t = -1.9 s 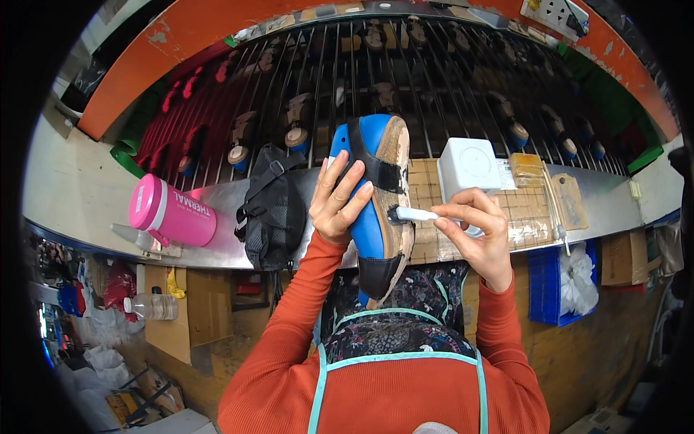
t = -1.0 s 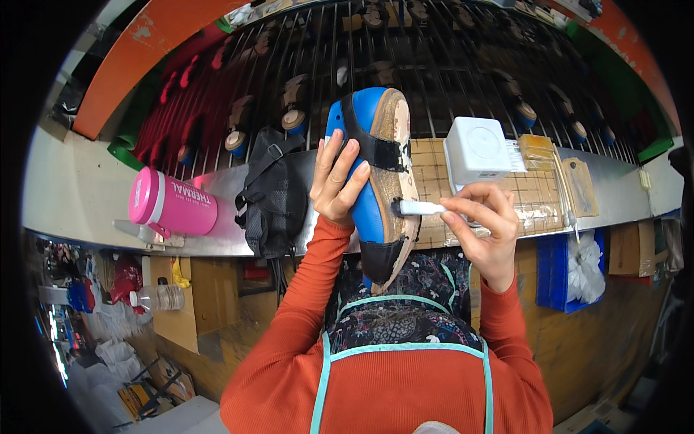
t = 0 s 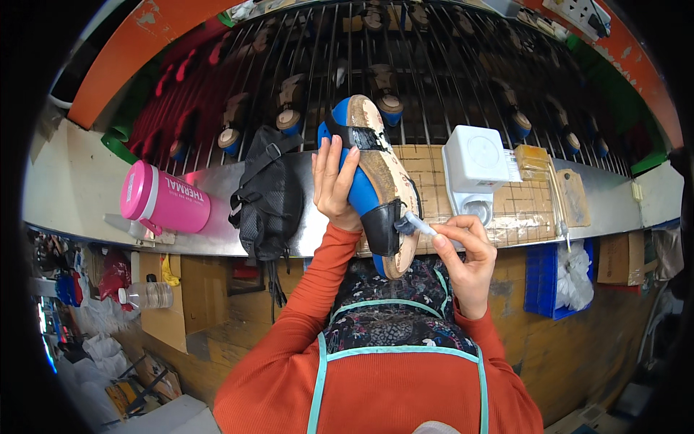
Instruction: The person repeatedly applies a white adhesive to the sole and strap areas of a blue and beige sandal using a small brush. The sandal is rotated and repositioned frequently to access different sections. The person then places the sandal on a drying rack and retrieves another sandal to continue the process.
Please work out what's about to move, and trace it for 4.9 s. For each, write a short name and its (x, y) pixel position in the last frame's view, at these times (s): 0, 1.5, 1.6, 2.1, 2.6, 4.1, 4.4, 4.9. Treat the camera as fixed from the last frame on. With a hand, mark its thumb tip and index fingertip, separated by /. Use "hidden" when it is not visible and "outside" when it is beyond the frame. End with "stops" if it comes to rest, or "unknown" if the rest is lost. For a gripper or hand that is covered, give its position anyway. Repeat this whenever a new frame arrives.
sandal on blue last with black straps: (374, 182) (379, 162) (377, 162) (381, 160) (411, 172) (350, 220) (347, 216) (418, 217)
small white glue brush: (432, 232) (439, 212) (437, 205) (440, 208) (449, 181) (496, 222) (495, 225) (479, 210)
left hand: (370, 169)/(358, 148) (366, 154)/(359, 120) (364, 154)/(358, 121) (368, 157)/(360, 122) (402, 213)/(398, 170) (270, 210)/(366, 165) (286, 184)/(368, 171) (392, 188)/(421, 191)
right hand: (434, 236)/(435, 224) (440, 219)/(443, 207) (439, 213)/(443, 200) (436, 213)/(440, 199) (444, 188)/(447, 172) (497, 227)/(500, 225) (501, 223)/(499, 228) (481, 220)/(488, 207)

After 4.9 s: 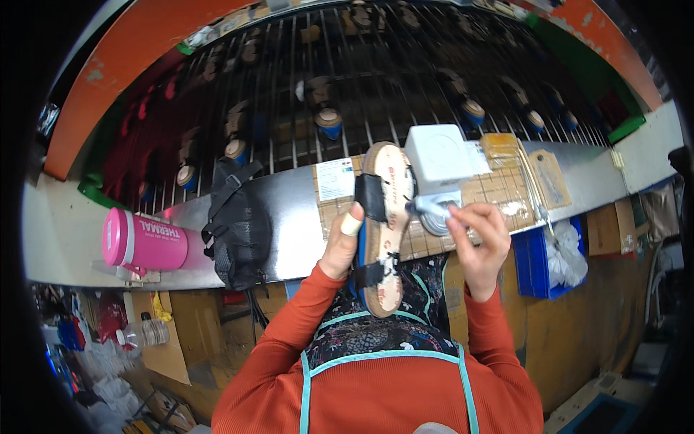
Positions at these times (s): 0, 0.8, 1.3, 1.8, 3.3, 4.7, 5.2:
sandal on blue last with black straps: (382, 228) (364, 228) (369, 227) (365, 228) (359, 207) (357, 228) (376, 280)
small white glue brush: (445, 213) (401, 191) (407, 210) (401, 220) (413, 216) (385, 252) (356, 266)
left hand: (350, 204)/(384, 201) (345, 222)/(361, 212) (334, 196)/(371, 198) (325, 191)/(369, 192) (322, 166)/(362, 178) (331, 181)/(367, 181) (353, 259)/(398, 274)
right hand: (447, 222)/(453, 208) (403, 202)/(405, 186) (412, 213)/(411, 199) (404, 230)/(406, 215) (413, 225)/(415, 211) (394, 253)/(384, 244) (366, 266)/(354, 256)

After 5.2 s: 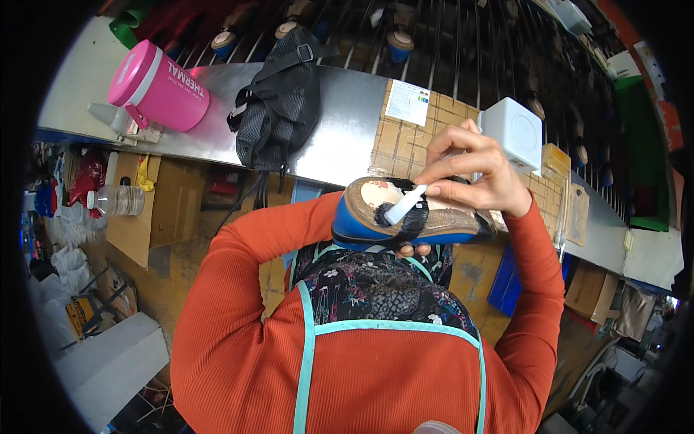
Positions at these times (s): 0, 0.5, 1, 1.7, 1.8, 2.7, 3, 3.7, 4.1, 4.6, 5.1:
sandal on blue last with black straps: (418, 217) (414, 215) (405, 127) (399, 72) (403, 84) (446, 122) (439, 119) (442, 130) (440, 134) (442, 101) (495, 38)
small white glue brush: (419, 192) (448, 168) (416, 213) (583, 200) (585, 205) (500, 138) (502, 136) (504, 148) (524, 208) (536, 136) (541, 76)
left hand: (408, 185)/(437, 222) (425, 168)/(461, 212) (367, 80)/(432, 96) (412, 114)/(406, 20) (448, 122)/(417, 13) (438, 102)/(455, 86) (433, 101)/(448, 87) (441, 113)/(457, 99) (448, 113)/(456, 94) (449, 124)/(442, 87) (415, 125)/(448, 158)
right hand: (430, 196)/(422, 180) (460, 168)/(454, 155) (423, 213)/(426, 199) (564, 203)/(577, 198) (569, 208)/(582, 202) (499, 155)/(513, 142) (500, 151)/(514, 140) (506, 160)/(518, 146) (529, 199)/(524, 182) (492, 155)/(513, 139) (522, 51)/(523, 54)

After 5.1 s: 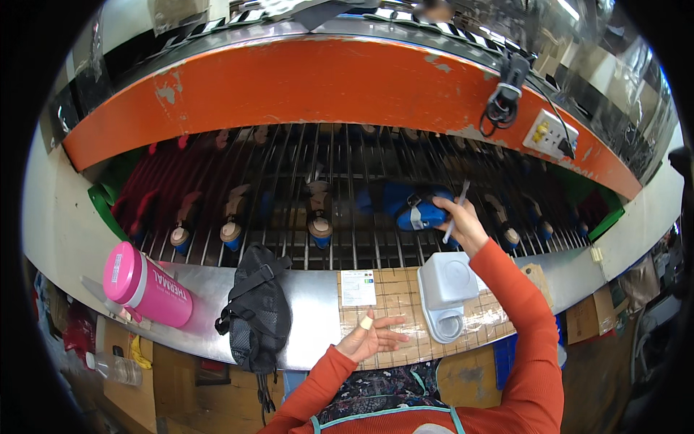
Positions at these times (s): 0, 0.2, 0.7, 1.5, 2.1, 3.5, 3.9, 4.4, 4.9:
sandal on blue last with black straps: (410, 205) (400, 193) (376, 213) stops
small white glue brush: (457, 210) (437, 195) (453, 213) (513, 281) (468, 332) (431, 324) (442, 296) (438, 306) (435, 311)
sandal on blue last with black straps: (452, 217) (450, 216) (448, 212) (439, 295) (341, 341) (393, 330) (393, 334) stops
left hand: (368, 306)/(403, 317) (376, 311)/(404, 316) (386, 316)/(409, 317) (414, 335)/(434, 303) (377, 374)/(334, 301) (400, 329)/(390, 316) (397, 336)/(390, 325) (397, 337)/(391, 323) (391, 328)/(387, 318)
right hand: (435, 199)/(437, 197) (412, 194)/(422, 184) (443, 231)/(451, 204) (487, 325)/(501, 292) (473, 334)/(475, 334) (433, 332)/(439, 324) (440, 307)/(449, 298) (441, 314)/(447, 303) (440, 316)/(445, 306)

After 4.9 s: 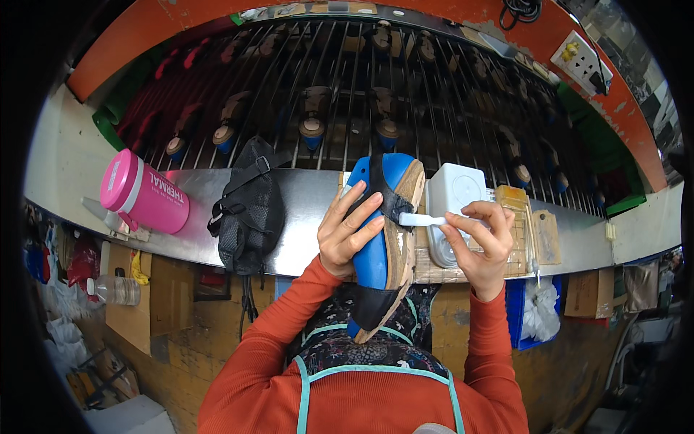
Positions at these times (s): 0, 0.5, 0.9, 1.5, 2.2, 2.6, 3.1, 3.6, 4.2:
small white glue brush: (438, 221) (437, 224) (438, 225) (432, 225) (429, 241) (443, 223) (419, 249) (424, 249) (434, 256)
sandal on blue last with black straps: (385, 244) (383, 238) (381, 239) (378, 234) (371, 209) (371, 202) (363, 200) (366, 193) (379, 178)
left hand: (386, 234)/(382, 218) (381, 225)/(381, 214) (378, 225)/(378, 215) (373, 221)/(372, 212) (375, 190)/(360, 182) (379, 185)/(352, 172) (368, 181)/(350, 165) (365, 172)/(354, 150) (365, 160)/(364, 128)
right hand: (443, 228)/(449, 217) (447, 234)/(454, 223) (447, 234)/(456, 222) (437, 234)/(444, 222) (429, 250)/(437, 237) (439, 236)/(448, 227) (422, 258)/(428, 247) (421, 256)/(430, 245) (435, 262)/(441, 252)

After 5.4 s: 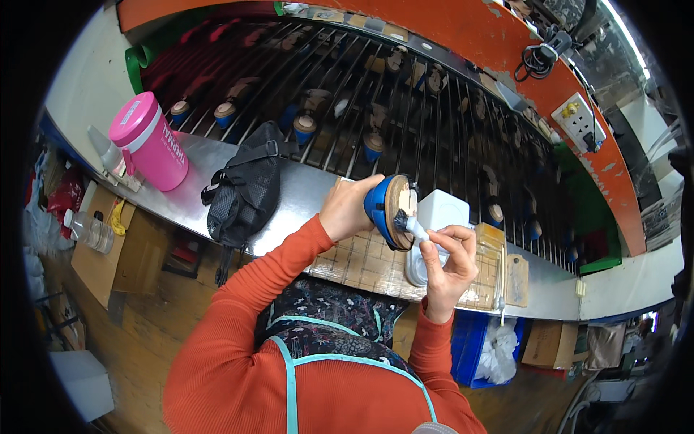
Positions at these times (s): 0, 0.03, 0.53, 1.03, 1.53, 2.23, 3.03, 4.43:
small white glue brush: (425, 235) (426, 229) (422, 230) (422, 245) (441, 277) (434, 284) (416, 242) (417, 240)
sandal on blue last with black straps: (391, 212) (392, 207) (391, 231) (384, 263) (358, 245) (325, 222) (373, 248) (380, 232)
left hand: (379, 218)/(386, 186) (379, 223)/(387, 190) (367, 284)/(389, 262) (355, 306)/(384, 291) (338, 295)/(375, 223) (323, 186)/(372, 209) (369, 242)/(376, 229) (366, 199)/(385, 208)
right hand: (419, 239)/(428, 230) (420, 236)/(430, 226) (420, 235)/(427, 225) (421, 247)/(425, 235) (441, 283)/(445, 281) (440, 284)/(434, 289) (415, 251)/(424, 241) (418, 247)/(426, 239)

